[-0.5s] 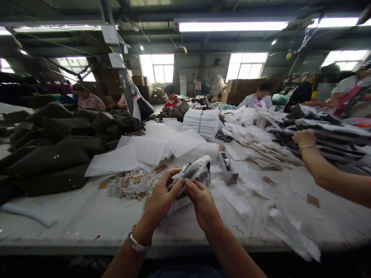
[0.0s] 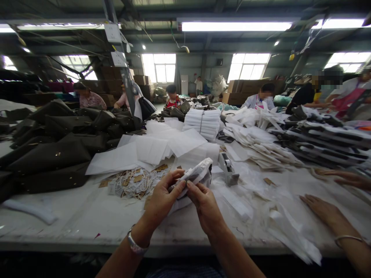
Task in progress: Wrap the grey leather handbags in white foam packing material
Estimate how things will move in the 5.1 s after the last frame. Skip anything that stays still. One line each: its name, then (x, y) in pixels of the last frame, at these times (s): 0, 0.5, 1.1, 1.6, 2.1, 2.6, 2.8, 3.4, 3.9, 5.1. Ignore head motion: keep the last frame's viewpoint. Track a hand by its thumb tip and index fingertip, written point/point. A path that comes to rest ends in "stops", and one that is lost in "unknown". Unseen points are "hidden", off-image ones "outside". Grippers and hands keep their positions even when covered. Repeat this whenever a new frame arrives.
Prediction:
grey handbag wrapped in white foam: (191, 184) (192, 183) (194, 186) (197, 183) (198, 185) (202, 184) (203, 184) (200, 185) (195, 182) (192, 181)
left hand: (184, 181)/(183, 171) (182, 180)/(180, 172) (186, 187)/(183, 181) (190, 189)/(187, 184) (188, 191)/(189, 186) (184, 199)/(193, 188) (184, 201)/(194, 188) (190, 191)/(182, 184) (185, 178)/(175, 174) (182, 174)/(177, 171)
right hand: (189, 182)/(184, 180) (194, 189)/(188, 180) (190, 187)/(185, 185) (194, 186)/(188, 188) (193, 189)/(188, 185) (193, 190)/(189, 186) (192, 190)/(188, 186) (192, 190)/(188, 183) (232, 163)/(232, 167) (222, 182)/(220, 184)

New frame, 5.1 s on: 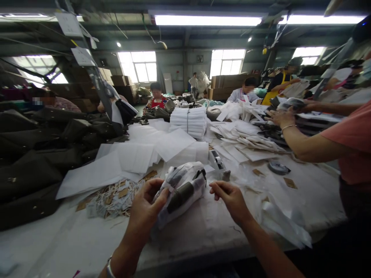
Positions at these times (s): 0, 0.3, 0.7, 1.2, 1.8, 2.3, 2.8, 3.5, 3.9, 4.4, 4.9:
grey handbag wrapped in white foam: (180, 193) (180, 187) (179, 187) (180, 189) (182, 190) (182, 194) (181, 202) (207, 224) (200, 224) (196, 229) (204, 245)
piece of clear tape: (209, 185) (173, 194) (169, 193) hidden hidden hidden hidden hidden hidden hidden hidden
hang tag with string: hidden hidden hidden hidden hidden hidden hidden hidden hidden (134, 173) (196, 195)
left hand: (168, 188)/(163, 184) (171, 194)/(166, 187) (170, 198)/(166, 190) (174, 204)/(169, 194) (175, 205)/(167, 196) (175, 203)/(169, 197) (177, 227)/(164, 200) (149, 201)/(150, 201) (152, 184)/(150, 187) (142, 156)/(143, 159) (190, 155)/(186, 154)
right hand: (214, 186)/(211, 188) (172, 195)/(172, 202) (172, 194)/(175, 208) (180, 202)/(178, 199) (180, 195)/(176, 195) (184, 200)/(180, 190) (183, 199)/(191, 177) (217, 201)/(218, 202) (225, 217)/(225, 202) (207, 216)/(202, 203) (186, 194)/(190, 168)

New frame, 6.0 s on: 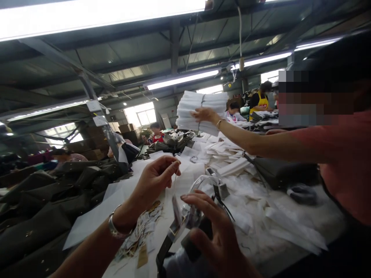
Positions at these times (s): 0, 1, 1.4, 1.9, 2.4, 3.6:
grey handbag wrapped in white foam: (192, 241) (192, 241) (192, 241) (192, 241) (188, 235) (180, 233)
hang tag with string: (187, 212) (189, 205) (192, 207) (194, 228) (185, 251) (174, 238)
left hand: (181, 163)/(180, 166) (193, 166)/(193, 165) (201, 174)/(200, 172) (190, 209)/(191, 210) (170, 231)/(176, 227) (158, 232)/(162, 215)
right hand: (187, 221)/(186, 196) (193, 198)/(194, 178) (197, 199)/(192, 185) (202, 213)/(198, 221) (185, 239)/(184, 248) (166, 245)/(172, 209)

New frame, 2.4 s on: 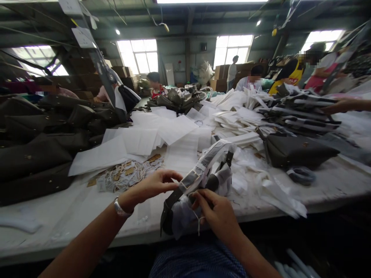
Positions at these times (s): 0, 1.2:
hang tag with string: (194, 203) (187, 193)
left hand: (182, 186)/(185, 182) (170, 185)/(172, 169)
right hand: (196, 195)/(193, 200) (179, 197)/(188, 167)

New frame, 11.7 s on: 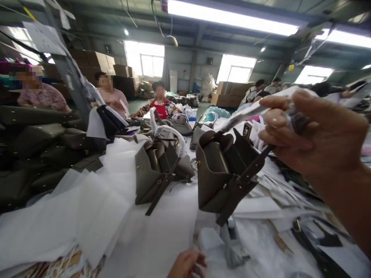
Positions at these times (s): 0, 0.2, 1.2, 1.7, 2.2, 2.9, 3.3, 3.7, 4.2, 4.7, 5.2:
grey leather handbag with gold clasp: (225, 174) outside outside outside outside outside outside outside outside outside outside
right hand: (286, 93)/(266, 102) outside/(325, 222) outside unknown

